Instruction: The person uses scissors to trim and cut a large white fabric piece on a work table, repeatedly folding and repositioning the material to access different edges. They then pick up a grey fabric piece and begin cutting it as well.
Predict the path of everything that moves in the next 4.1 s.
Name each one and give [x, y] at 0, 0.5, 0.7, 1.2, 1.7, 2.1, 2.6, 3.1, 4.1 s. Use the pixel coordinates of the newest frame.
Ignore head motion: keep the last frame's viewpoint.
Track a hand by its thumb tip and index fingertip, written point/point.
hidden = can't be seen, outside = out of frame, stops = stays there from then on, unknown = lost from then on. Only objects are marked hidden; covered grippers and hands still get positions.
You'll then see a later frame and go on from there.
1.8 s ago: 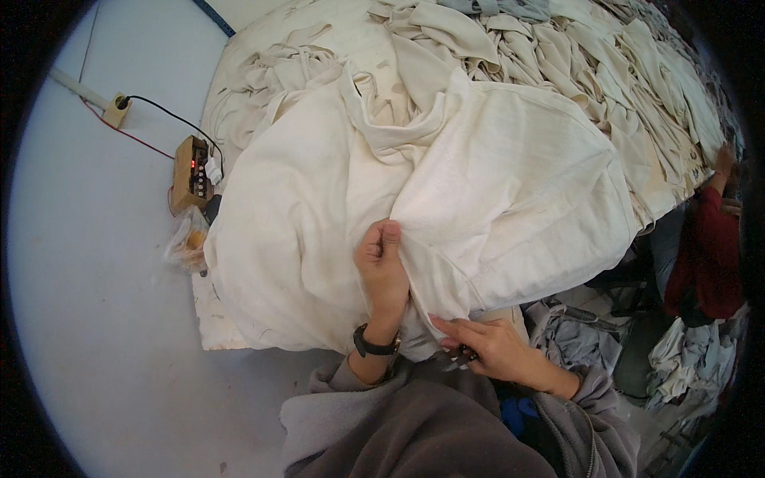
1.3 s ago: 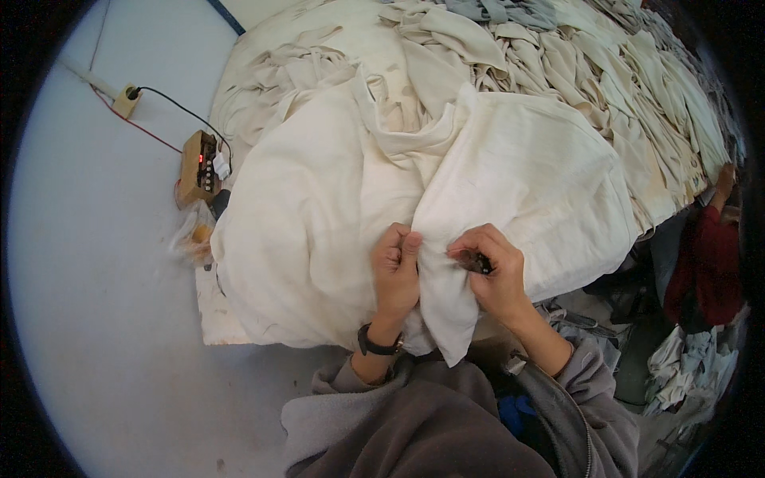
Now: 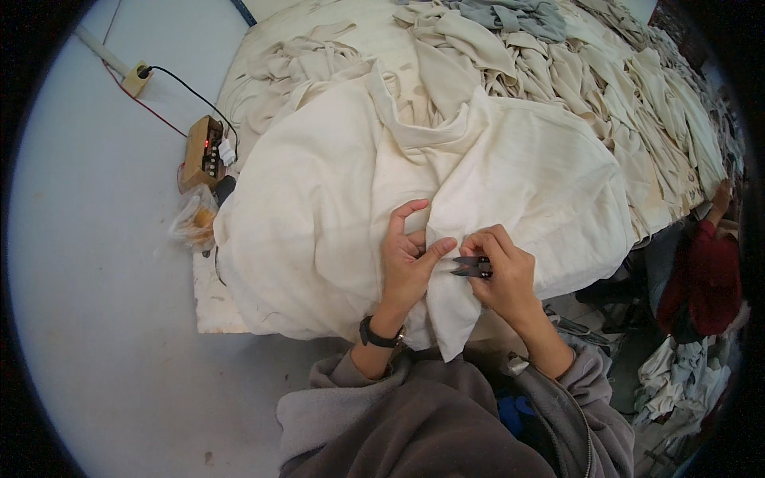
large white garment: [418, 203] [414, 215] [414, 216] [417, 216] [417, 200] [457, 213] [439, 219] [407, 207] [449, 218]
black thread snips: [473, 266] [577, 249] [524, 243] [560, 237] [692, 208] [666, 171] [444, 137] [591, 56] [594, 177]
left hand: [453, 237]/[424, 200] [509, 342]/[521, 333] [476, 289]/[469, 267] [456, 298]/[444, 276] [405, 301]/[387, 273] [342, 278]/[308, 261] [340, 291]/[314, 282] [190, 289]/[209, 291] [361, 293]/[349, 280]
right hand: [472, 255]/[474, 245] [547, 227]/[547, 210] [514, 225]/[521, 203] [546, 220]/[542, 211] [661, 193]/[666, 173] [656, 167]/[657, 148] [430, 141]/[424, 116] [563, 43]/[564, 43] [572, 156]/[576, 135]

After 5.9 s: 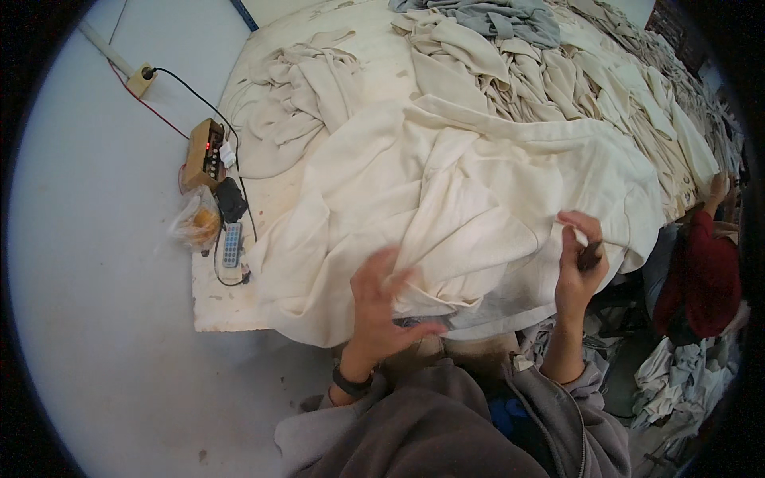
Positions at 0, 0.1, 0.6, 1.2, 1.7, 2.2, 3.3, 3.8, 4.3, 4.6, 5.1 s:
large white garment: [454, 215] [454, 210] [437, 212] [432, 227] [437, 216] [431, 218] [447, 230] [574, 271] [629, 466] hidden hidden
grey garment: [493, 18] [493, 18] [493, 18] [493, 18] [493, 18] [493, 18] [493, 18] [493, 18] [493, 18] [493, 18] outside
black thread snips: [589, 256] [573, 230] [561, 220] [551, 294] [567, 278] [539, 178] [502, 179] [570, 218] [624, 258] [648, 279] [514, 31]
beige garment with straps: [448, 60] [448, 60] [448, 60] [448, 60] [448, 60] [448, 60] [448, 60] [448, 60] [472, 167] [468, 136] [410, 71]
left hand: [420, 303]/[399, 265] [364, 284]/[372, 271] [275, 243]/[268, 239] [360, 377]/[375, 358] [377, 270]/[392, 236] [431, 231]/[393, 195] [325, 210]/[330, 213] [341, 218]/[337, 199] [474, 256]/[460, 203] [445, 199]/[444, 177] [381, 146]/[372, 137]
right hand: [551, 242]/[552, 220] [561, 220]/[561, 197] [563, 223]/[558, 200] [527, 284]/[510, 277] [542, 268]/[532, 256] [509, 171]/[509, 175] [490, 175]/[496, 166] unknown

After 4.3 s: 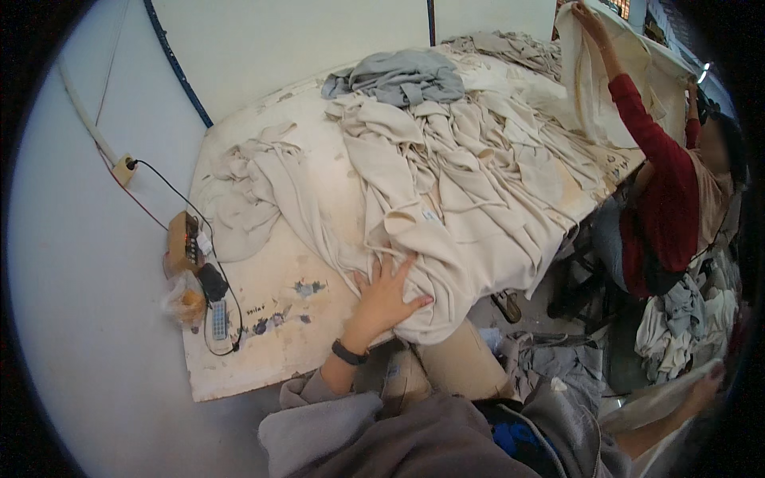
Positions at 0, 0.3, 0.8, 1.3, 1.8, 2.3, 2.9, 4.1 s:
grey garment: [398, 78] [398, 78] [390, 67] [355, 113] [362, 165] [361, 46] [303, 58] [356, 214]
black thread snips: [562, 251] [593, 258] [424, 98] [447, 96] [514, 93] hidden outside [488, 177]
beige garment with straps: [400, 221] [392, 203] [346, 180] [338, 170] [329, 157] stops
left hand: [425, 294]/[403, 255] [392, 256]/[387, 238] [332, 225]/[323, 218] [331, 214]/[318, 207] [269, 213]/[254, 195] [176, 62]/[173, 4] unknown
right hand: [702, 364]/[706, 360] [607, 274]/[602, 262] [417, 104]/[421, 96] [377, 249]/[356, 241] [464, 106]/[470, 119] unknown

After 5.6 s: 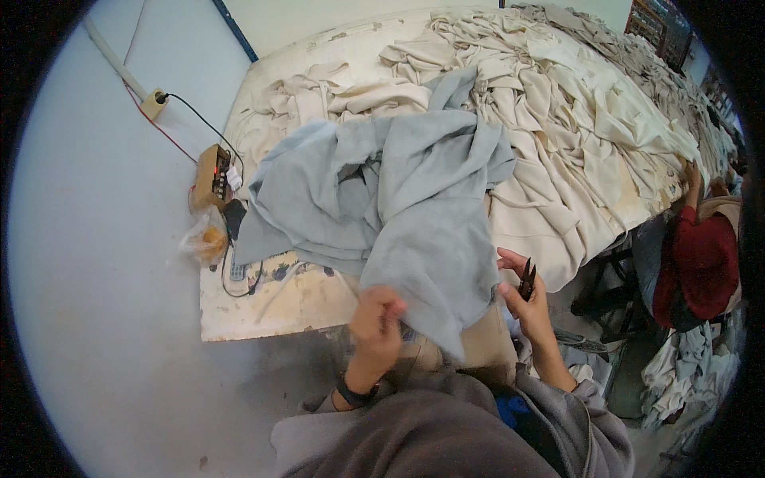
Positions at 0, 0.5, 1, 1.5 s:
black thread snips: [527, 281] [504, 310] [512, 324] [504, 332]
left hand: [404, 300]/[399, 295] [468, 316]/[451, 277] [448, 325]/[428, 316] [459, 329]/[449, 324]
right hand: [495, 288]/[499, 255] [462, 323]/[462, 281] [473, 317]/[476, 301] [476, 324]/[469, 308]

